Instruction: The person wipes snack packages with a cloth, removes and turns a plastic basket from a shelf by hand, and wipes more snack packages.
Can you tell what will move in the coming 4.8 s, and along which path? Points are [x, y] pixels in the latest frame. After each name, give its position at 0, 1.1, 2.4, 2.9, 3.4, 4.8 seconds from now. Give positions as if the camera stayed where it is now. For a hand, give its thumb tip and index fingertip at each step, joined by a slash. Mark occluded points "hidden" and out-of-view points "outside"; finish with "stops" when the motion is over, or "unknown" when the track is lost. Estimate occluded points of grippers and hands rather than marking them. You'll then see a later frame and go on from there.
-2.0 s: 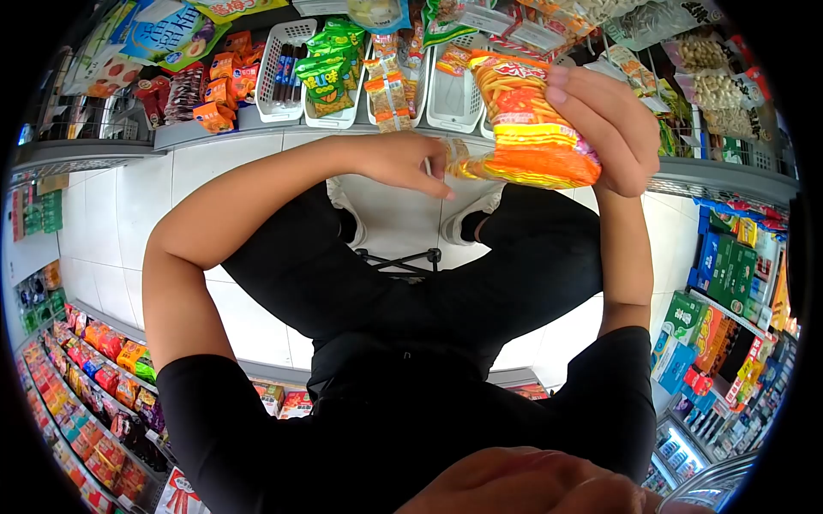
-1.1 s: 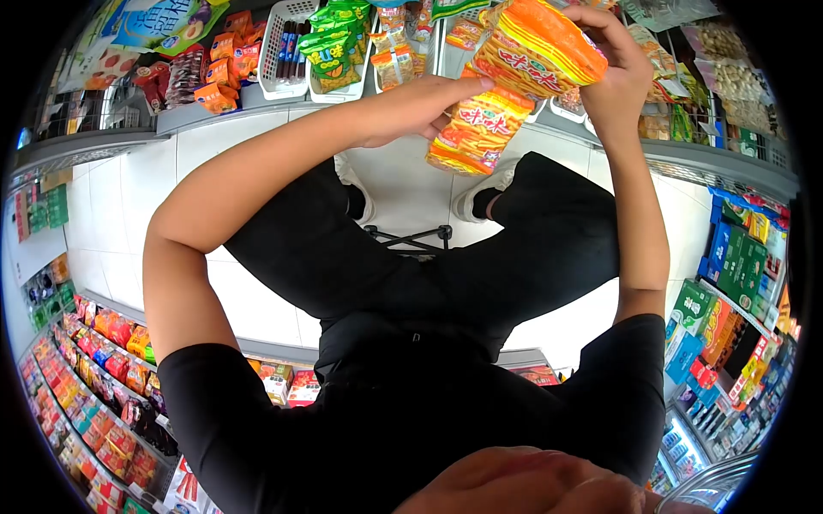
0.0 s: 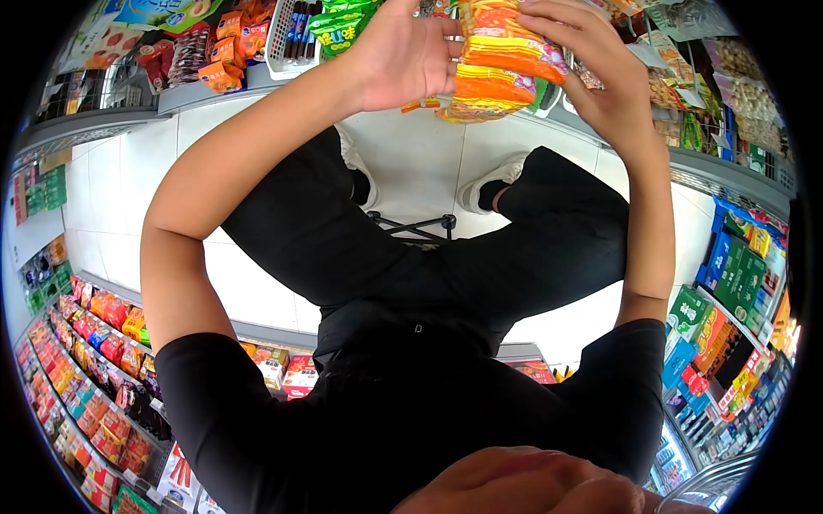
stack of orange snack packets: [499, 58] [457, 5] [524, 40] [569, 73] [510, 45] [530, 100]
left hand: outside/[509, 31] outside outside outside outside [499, 75]/[477, 85]
right hand: [560, 65]/[527, 19] [517, 93]/[511, 74] [561, 11]/[522, 3] [525, 63]/[510, 1] [513, 35]/outside [492, 90]/[465, 79]

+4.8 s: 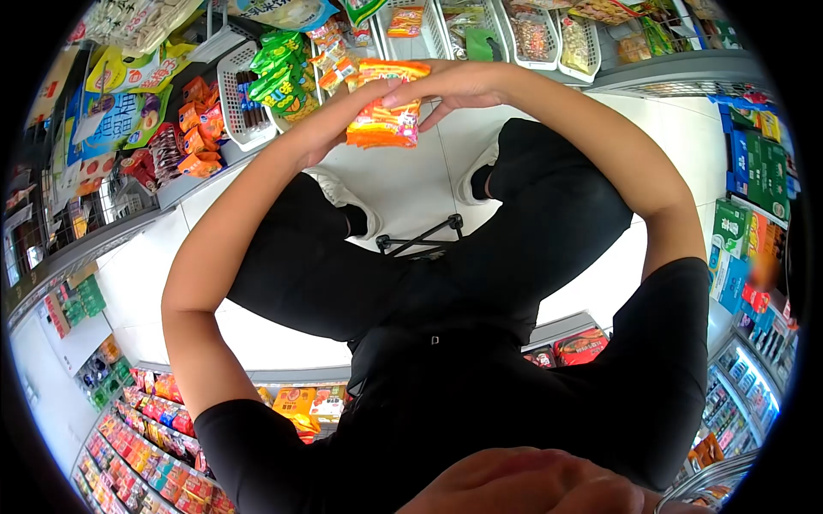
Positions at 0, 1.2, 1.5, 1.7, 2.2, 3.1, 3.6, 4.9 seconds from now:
stack of orange snack packets: [386, 105] [386, 87] [444, 51] [451, 28] [449, 16] [447, 24] stops
single orange snack packet: [405, 22] [405, 22] [405, 22] [405, 22] [405, 22] [402, 21] [389, 37] [361, 95]
green and grey cloth: [482, 45] [482, 45] [482, 45] [482, 45] [482, 45] [482, 45] [482, 45] [487, 63]
left hand: [395, 79]/[397, 92] [390, 84]/[373, 68] [383, 98]/[369, 75] [369, 103]/[360, 78] [351, 90]/[348, 68] [338, 82]/[343, 71] [351, 47]/[370, 91] [374, 80]/[366, 75]
right hand: [386, 101]/[380, 93] [422, 96]/[403, 63] [465, 55]/[456, 28] [469, 33]/[466, 11] [473, 31]/outside [413, 29]/[412, 27] [417, 46]/[417, 43] [488, 55]/[493, 42]

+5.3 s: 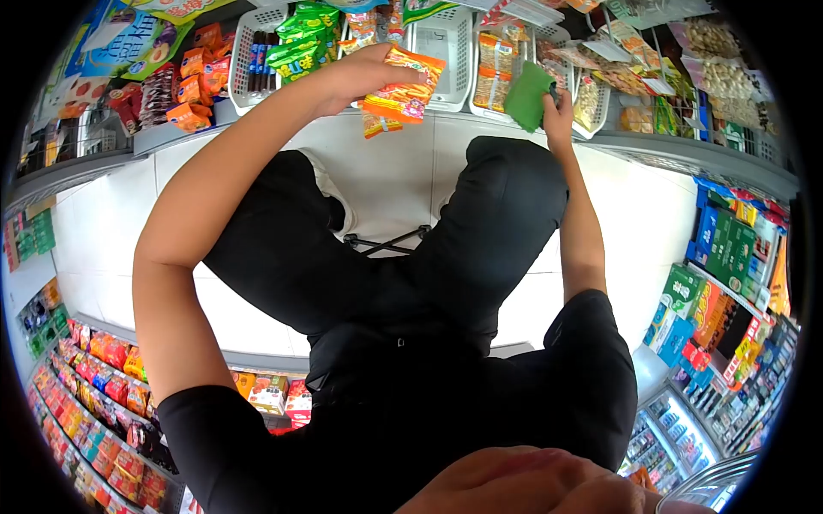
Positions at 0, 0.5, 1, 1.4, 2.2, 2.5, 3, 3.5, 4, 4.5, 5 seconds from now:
single orange snack packet: [404, 86] [364, 104] [355, 101] [388, 86] [408, 81] [410, 80] [418, 123] [425, 117] [428, 143] [434, 130] [420, 101]
green and grey cloth: [529, 95] [493, 78] [455, 60] [460, 62] [480, 65] [432, 91] [450, 75] [460, 64] [445, 75] [470, 61] [480, 46]
left hand: [428, 77]/[413, 70] [410, 74]/[412, 61] [384, 64]/[408, 37] [390, 57]/[405, 43] [401, 36]/[411, 46] [413, 34]/[431, 46] [436, 96]/[447, 75] [438, 100]/[451, 82] [444, 102]/[455, 87] [450, 108]/[460, 96] [428, 57]/[442, 63]
right hand: [544, 94]/[546, 92] [530, 55]/[511, 54] [457, 21]/[428, 32] [469, 23]/[451, 31] [483, 51]/[482, 29] [435, 112]/[425, 69] [449, 87]/[446, 45] [456, 69]/[461, 38] [446, 100]/[444, 62] [462, 78]/[463, 47] [477, 59]/[477, 25]

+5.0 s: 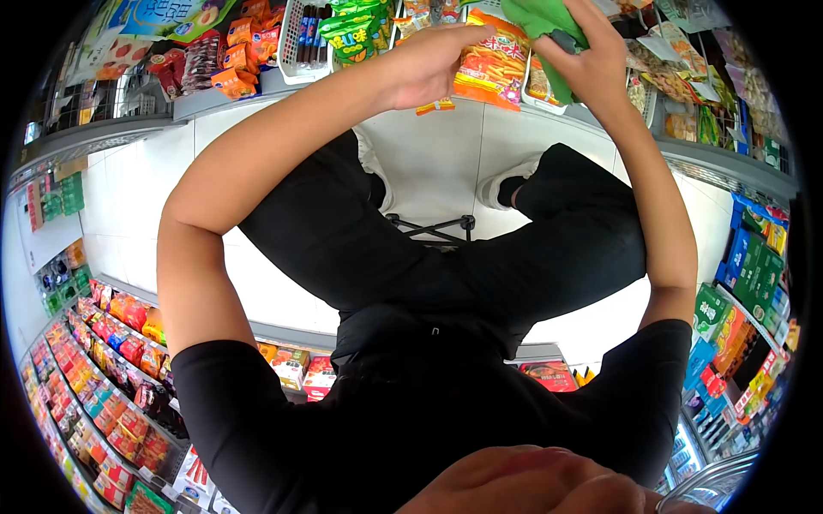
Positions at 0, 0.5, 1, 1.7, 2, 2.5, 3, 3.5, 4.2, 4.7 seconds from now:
single orange snack packet: [492, 62] [480, 68] [474, 31] [464, 29] [460, 26] [460, 42] [463, 64] [482, 52] [489, 48] [489, 73]
green and grey cloth: [543, 26] [501, 47] [485, 66] [523, 58] [539, 62] [512, 53] [498, 51] [529, 41] [532, 39] [521, 42]
left hand: [492, 32]/[504, 41] [473, 18]/[491, 30] [461, 17]/[478, 27] outside/[481, 9] outside/[481, 1] [472, 12]/[482, 28] [468, 17]/[488, 30] [490, 32]/[503, 31] [492, 66]/[505, 46] [512, 78]/[509, 60]
right hand: [541, 37]/[542, 4] [511, 68]/[494, 28] [499, 81]/[475, 44] [533, 77]/[517, 45] [535, 58]/[531, 35] [511, 58]/[505, 22] [496, 58]/[491, 18] [532, 38]/[526, 6] [531, 45]/[527, 11] [523, 55]/[520, 23]

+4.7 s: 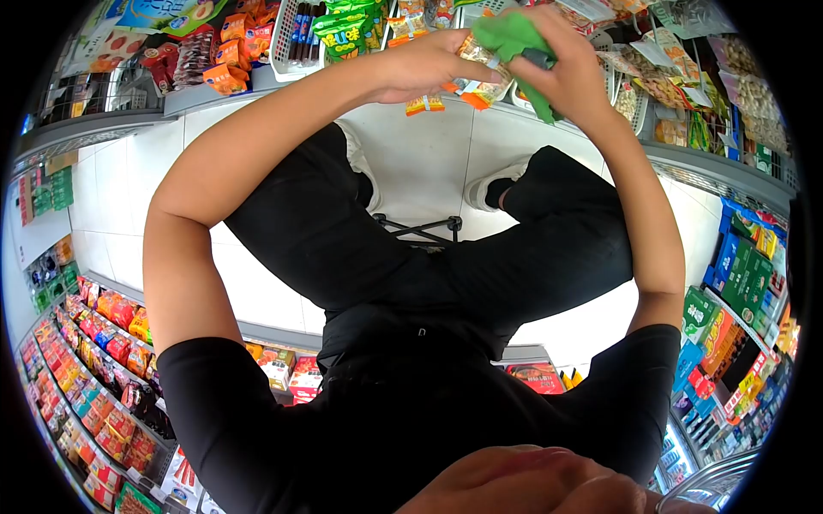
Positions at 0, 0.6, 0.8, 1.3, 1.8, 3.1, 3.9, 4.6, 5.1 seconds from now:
single orange snack packet: [481, 75] [489, 78] [482, 76] [455, 39] [461, 21] [483, 84] [545, 48] stops
green and grey cloth: [514, 44] [527, 43] [524, 42] [480, 66] [492, 59] [560, 87] [579, 82] [424, 92] [402, 101]
white plastic basket: [482, 71] [482, 71] [482, 71] [482, 71] [482, 71] [482, 71] [482, 71] [482, 71] [476, 45]
left hand: [503, 78]/[502, 62] [510, 81]/[509, 76] [497, 43]/[505, 54] [453, 13]/[490, 39] outside/[483, 7] [480, 67]/[485, 91] [449, 123]/[437, 107] [431, 98]/[437, 82] [404, 110]/[415, 90]
right hand: [515, 56]/[514, 24] [523, 55]/[524, 26] [519, 54]/[520, 22] [486, 80]/[467, 40] [494, 74]/[485, 37] [545, 53]/[514, 58] [573, 57]/[572, 61] [478, 65]/[475, 73] [480, 102]/[485, 85]

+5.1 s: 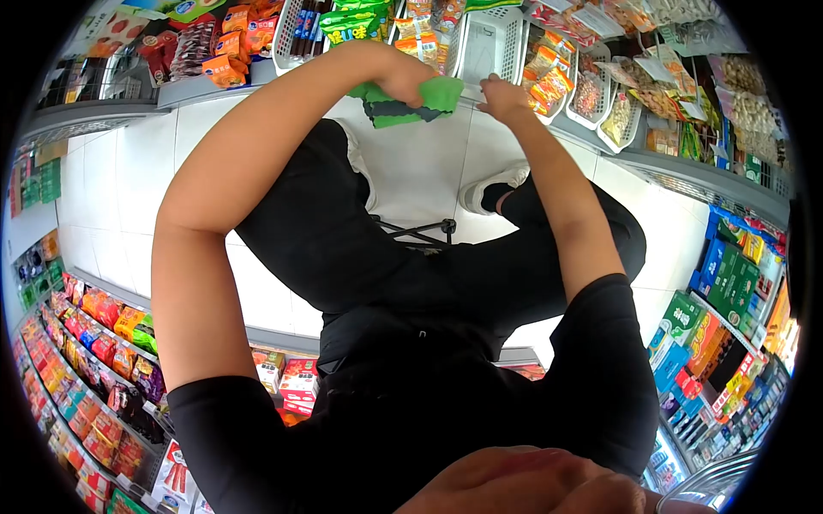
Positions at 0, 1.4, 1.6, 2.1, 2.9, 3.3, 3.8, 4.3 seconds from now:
green and grey cloth: [411, 102] [403, 79] [423, 99] [411, 107] [375, 146] [377, 131] [383, 125] [385, 125]
white plastic basket: [490, 51] [516, 86] [515, 82] [501, 98] [475, 153] [499, 149] [481, 144] [483, 150]
left hand: [414, 110]/[424, 91] [462, 61]/[411, 69] [490, 80]/[444, 85] [463, 98]/[447, 94] [424, 156]/[404, 135] [428, 138]/[403, 119] [434, 131]/[410, 113] [436, 130]/[412, 112]
right hand: [481, 106]/[487, 90] [538, 146]/[540, 128] [536, 152]/[539, 138] [515, 167]/[515, 155] [525, 112]/[527, 102] [522, 138]/[521, 118] stops

